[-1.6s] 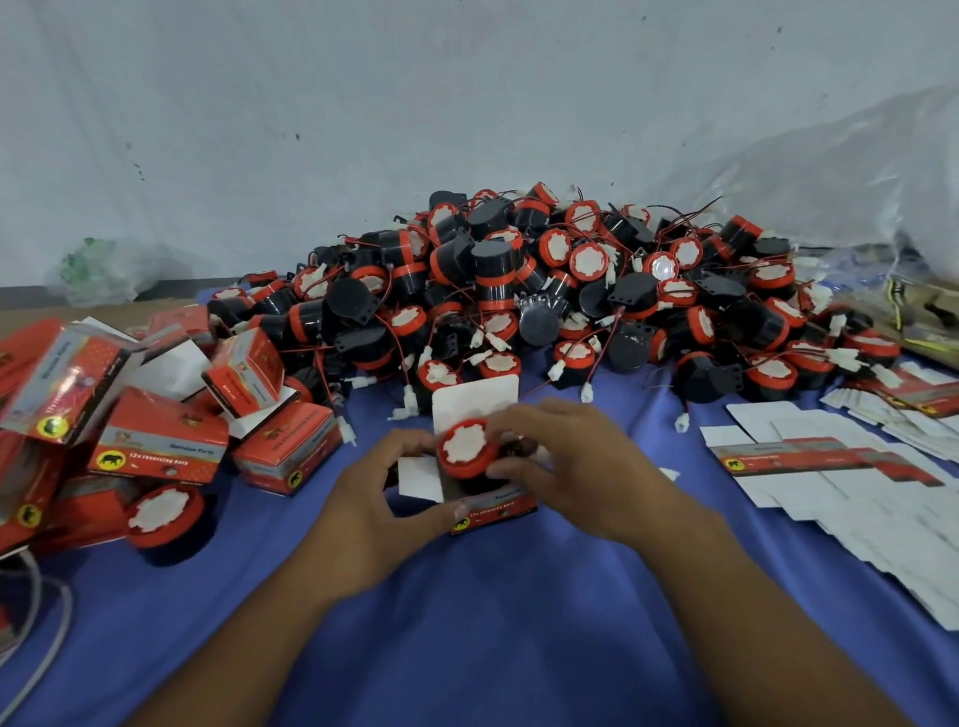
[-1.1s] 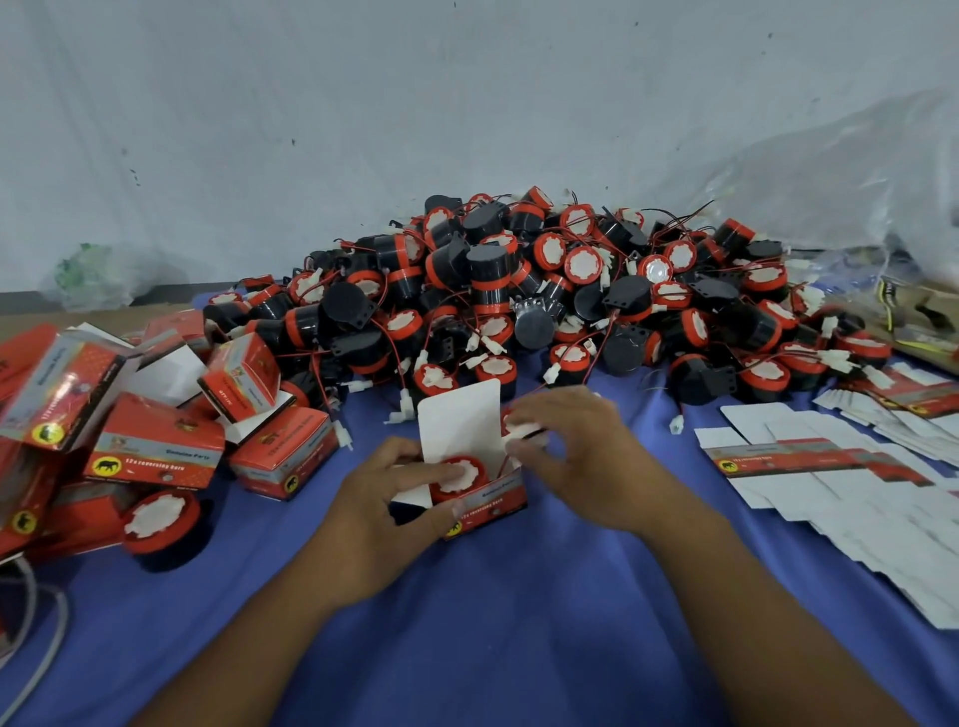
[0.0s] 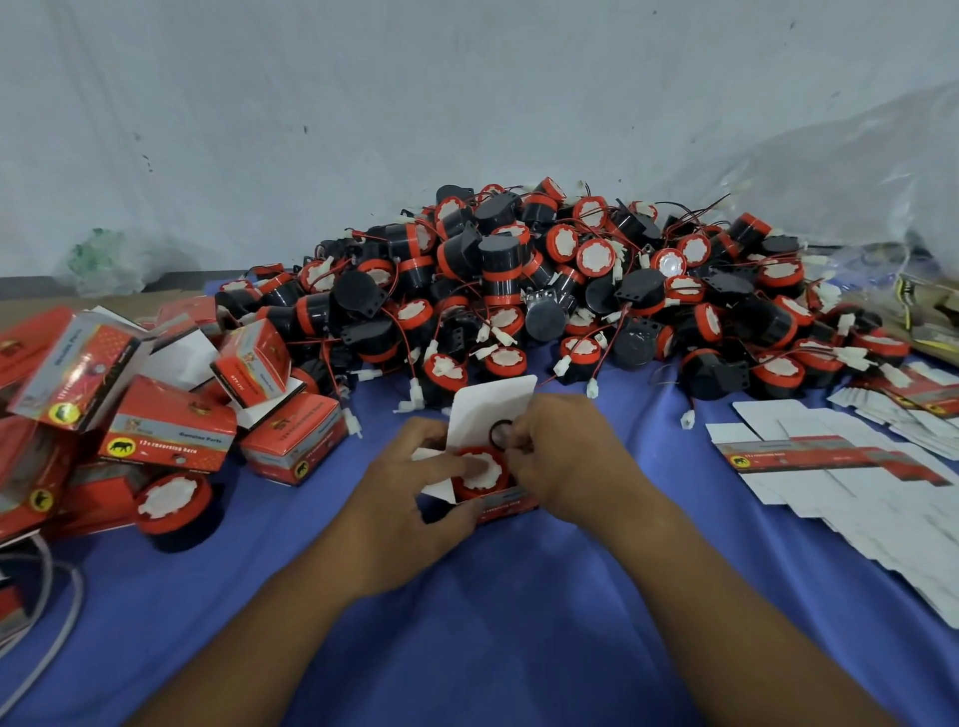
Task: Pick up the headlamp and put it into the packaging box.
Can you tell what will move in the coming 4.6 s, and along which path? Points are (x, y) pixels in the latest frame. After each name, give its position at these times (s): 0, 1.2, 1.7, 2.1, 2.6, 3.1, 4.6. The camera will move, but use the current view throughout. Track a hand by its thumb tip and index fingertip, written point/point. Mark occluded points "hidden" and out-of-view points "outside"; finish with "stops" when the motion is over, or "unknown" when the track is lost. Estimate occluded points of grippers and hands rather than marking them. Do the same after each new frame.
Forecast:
red packaging box: (489, 487) (486, 484) (485, 485) (492, 484) (492, 477) (478, 471) (469, 480)
left hand: (476, 499)/(486, 459) (470, 494)/(475, 458) (470, 491)/(469, 458) (476, 500)/(467, 444) (475, 489)/(446, 420) (455, 477)/(452, 430) (457, 472)/(463, 433)
right hand: (518, 435)/(521, 454) (509, 429)/(495, 415) (513, 438)/(487, 436) (508, 463)/(487, 446) (505, 454)/(522, 425) (479, 426)/(514, 447) (483, 469)/(469, 438)

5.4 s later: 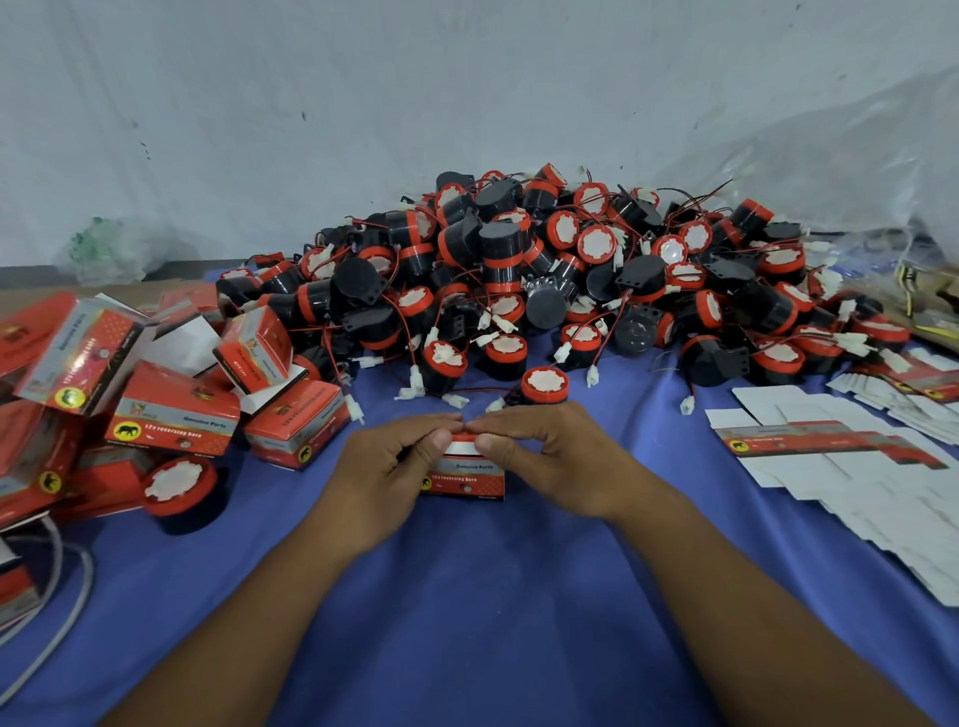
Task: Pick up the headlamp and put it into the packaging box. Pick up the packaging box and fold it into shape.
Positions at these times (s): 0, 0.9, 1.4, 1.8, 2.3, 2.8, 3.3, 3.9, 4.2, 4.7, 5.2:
red packaging box: (465, 469) (465, 469) (464, 446) (456, 438) (456, 434) (439, 402) (190, 314) (266, 314) stops
red packaging box: (253, 349) (253, 349) (253, 349) (253, 349) (253, 349) (253, 349) (253, 349) (253, 349) (418, 444) (198, 351) (268, 351)
red and white folding packaging box: (788, 439) (788, 439) (788, 439) (788, 439) (788, 439) (788, 439) (788, 439) (788, 439) (793, 417) (700, 325) (635, 329)
left hand: (442, 435)/(460, 415) (443, 448)/(462, 414) (464, 478)/(456, 400) (472, 475)/(461, 412) (468, 470)/(440, 384) (449, 440)/(419, 397) (251, 396)/(173, 343) (349, 400)/(347, 367) (415, 435)/(406, 394) (215, 395)/(182, 330) (293, 374)/(242, 351)
right hand: (481, 433)/(464, 423) (476, 450)/(453, 421) (467, 470)/(442, 427) (479, 420)/(466, 412) (462, 477)/(463, 416) (474, 435)/(484, 383) (485, 442)/(483, 411) (681, 425)/(742, 415) (713, 415)/(735, 427) (752, 319)/(740, 340) (672, 323)/(662, 347)

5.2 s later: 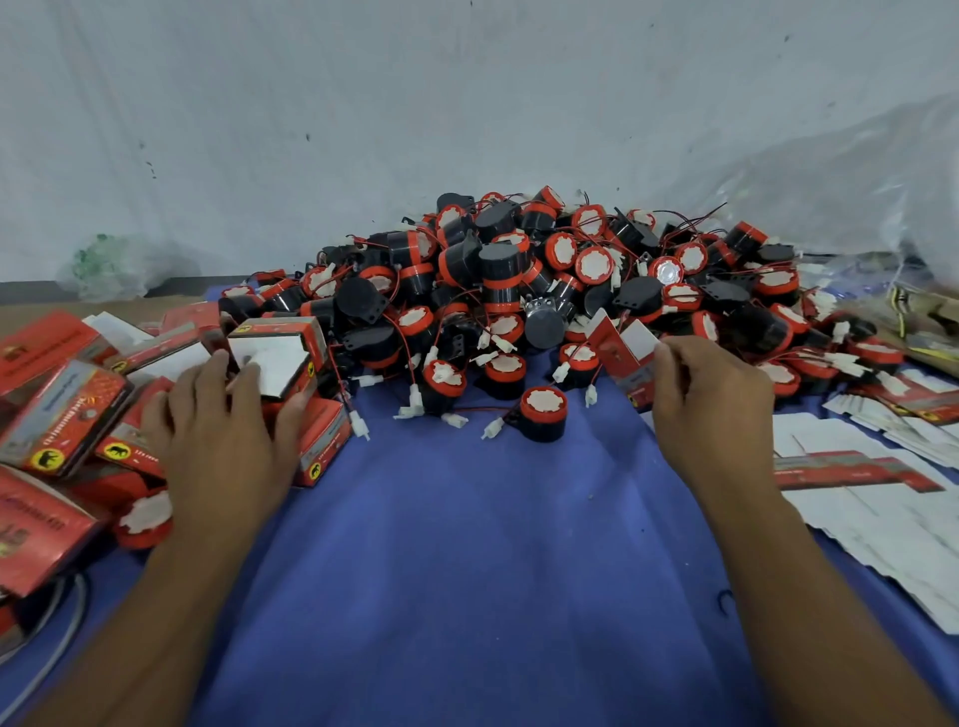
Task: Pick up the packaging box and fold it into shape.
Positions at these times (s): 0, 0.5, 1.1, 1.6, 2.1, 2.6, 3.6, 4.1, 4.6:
red packaging box: (270, 372) (271, 393) stops
red and white folding packaging box: (632, 361) (522, 397) (441, 417) (458, 469) (461, 466) (461, 464) (450, 458) (429, 468) (483, 490)
left hand: (294, 394)/(243, 371) (481, 471)/(426, 369) (451, 451)/(458, 399) (447, 457)/(474, 438) (468, 469)/(469, 424) (430, 488)/(438, 383) (448, 430)/(433, 423) (432, 424)/(430, 382) (504, 508)/(470, 402)
right hand: (669, 346)/(659, 369) (590, 369)/(575, 378) (468, 502)/(435, 416) (424, 543)/(448, 397) (449, 483)/(454, 409) (445, 488)/(456, 420) (486, 444)/(467, 418) (460, 483)/(457, 431) (495, 456)/(490, 433)

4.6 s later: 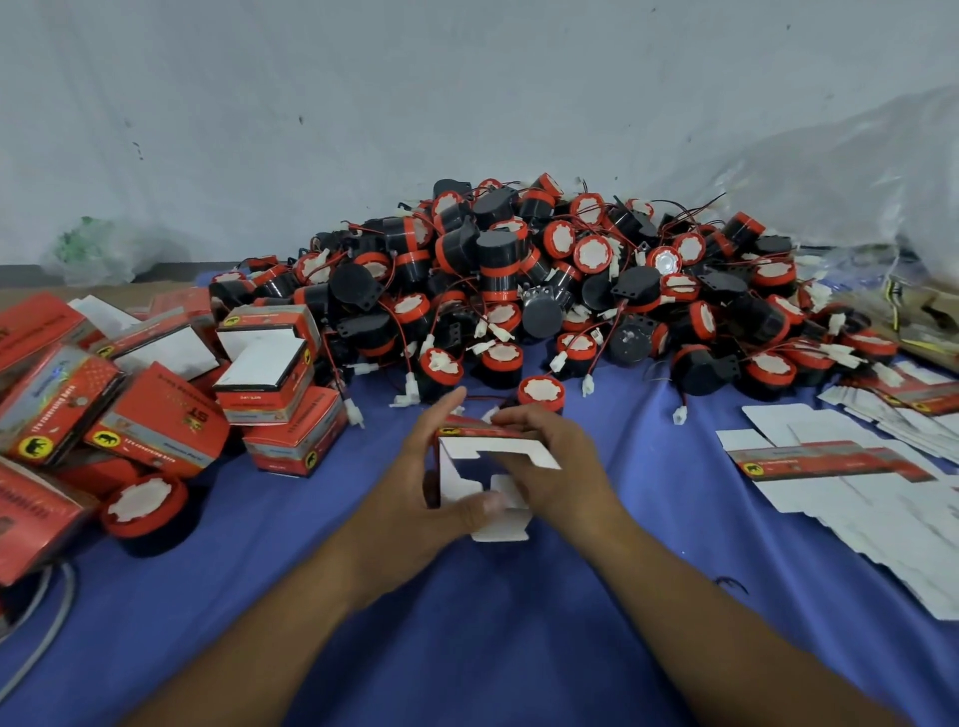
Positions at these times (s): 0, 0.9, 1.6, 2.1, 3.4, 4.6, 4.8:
red and white folding packaging box: (487, 475) (480, 439) (478, 445) (453, 448) (447, 431) (454, 442) (453, 442)
left hand: (503, 496)/(468, 389) (445, 431)/(457, 392) (459, 450)/(461, 410) (451, 470)/(456, 410) (483, 454)/(448, 371) (491, 472)/(439, 385) (492, 474)/(432, 382)
right hand: (492, 445)/(488, 421) (497, 414)/(472, 392) (482, 438)/(469, 409) (482, 445)/(477, 418) (482, 395)/(443, 407) (463, 421)/(462, 356) (457, 430)/(460, 359)

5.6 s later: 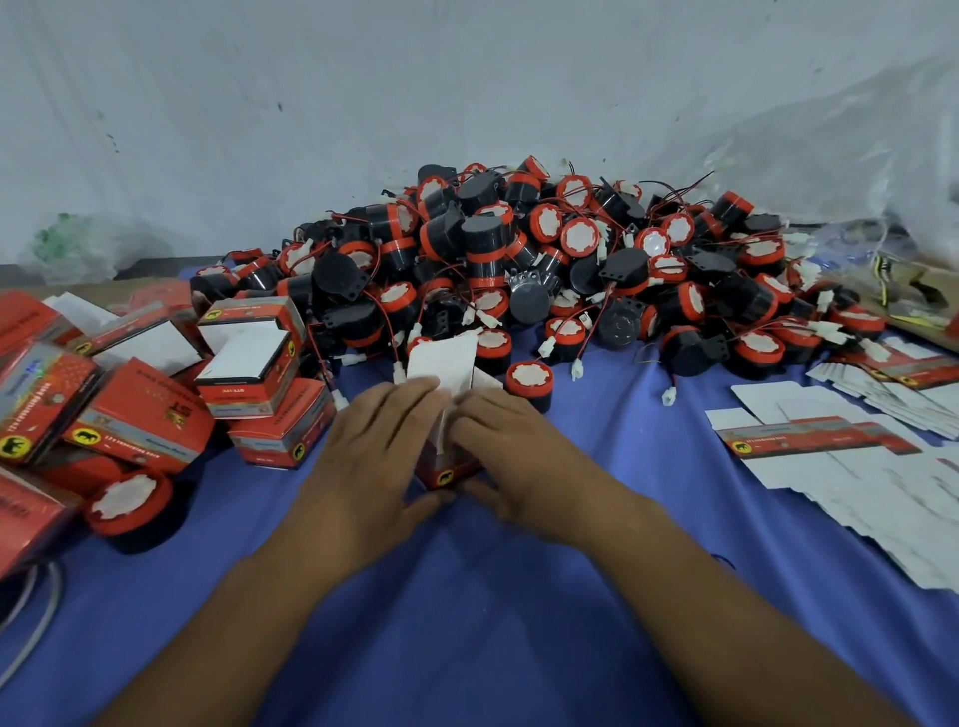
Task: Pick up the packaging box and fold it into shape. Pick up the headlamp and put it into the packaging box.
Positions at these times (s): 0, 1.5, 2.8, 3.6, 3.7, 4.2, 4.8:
red and white folding packaging box: (447, 435) (461, 459) (464, 468) (467, 469) (467, 471) (478, 481) (476, 485)
red and black headlamp: (529, 385) (488, 387) (470, 443) (477, 458) (479, 451) (493, 460) (485, 466)
left hand: (446, 497)/(432, 393) (433, 486)/(422, 419) (435, 470)/(446, 446) (441, 485)/(455, 448) (432, 462)/(457, 448) (464, 459)/(443, 485) (462, 471)/(453, 487)
right hand: (467, 480)/(459, 447) (492, 415)/(484, 371) (467, 448)/(484, 452) (473, 431)/(473, 451) (473, 427)/(475, 452) (501, 495)/(450, 457) (464, 421)/(481, 414)

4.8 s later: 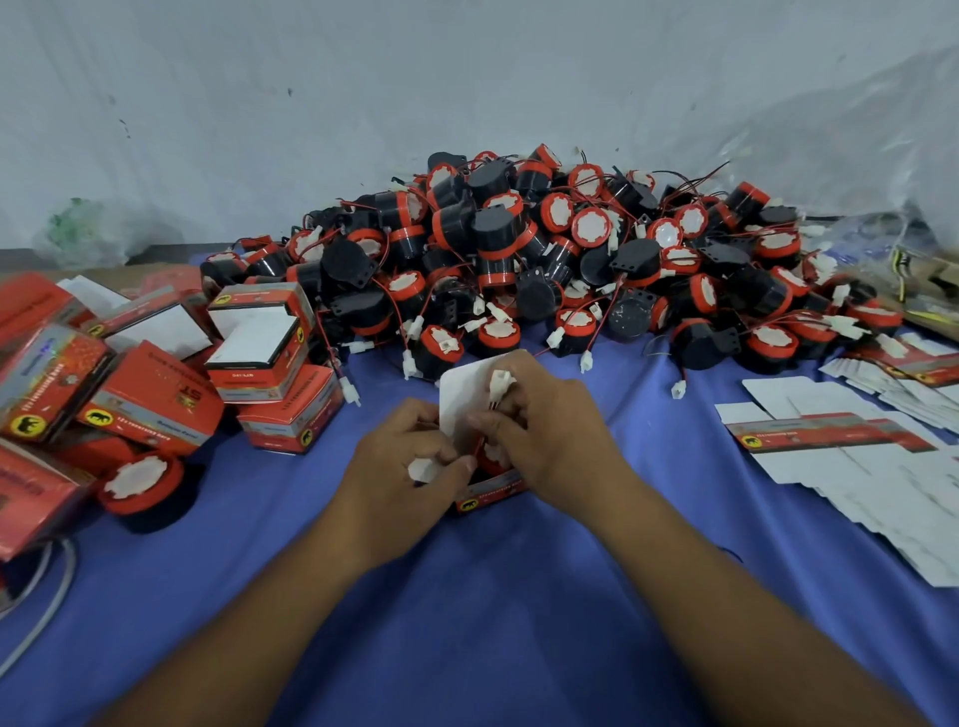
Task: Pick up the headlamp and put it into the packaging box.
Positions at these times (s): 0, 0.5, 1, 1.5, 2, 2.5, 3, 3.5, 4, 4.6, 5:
red and white folding packaging box: (482, 474) (474, 471) (461, 462) (466, 452) (470, 447) (493, 451) (488, 450) (490, 444) (484, 456) (477, 444) (477, 437)
red and black headlamp: (491, 454) (478, 450) hidden hidden hidden (501, 432) (501, 432) hidden hidden hidden hidden
left hand: (469, 459)/(460, 474) (456, 432)/(422, 410) (436, 441)/(441, 381) (454, 422)/(458, 375) (463, 428)/(461, 414) (458, 431)/(470, 432) (460, 437)/(469, 392) (486, 454)/(481, 407) (460, 441)/(477, 410) (466, 459)/(465, 410) (449, 448)/(459, 402)
right hand: (472, 409)/(488, 403) (468, 417)/(454, 432) (460, 444)/(446, 460) (436, 482)/(448, 471) (450, 470)/(461, 477) (571, 382)/(559, 363) (497, 427)/(491, 404) (495, 459)/(480, 409) (495, 424)/(473, 411) (475, 441)/(457, 391) (479, 442)/(465, 402)

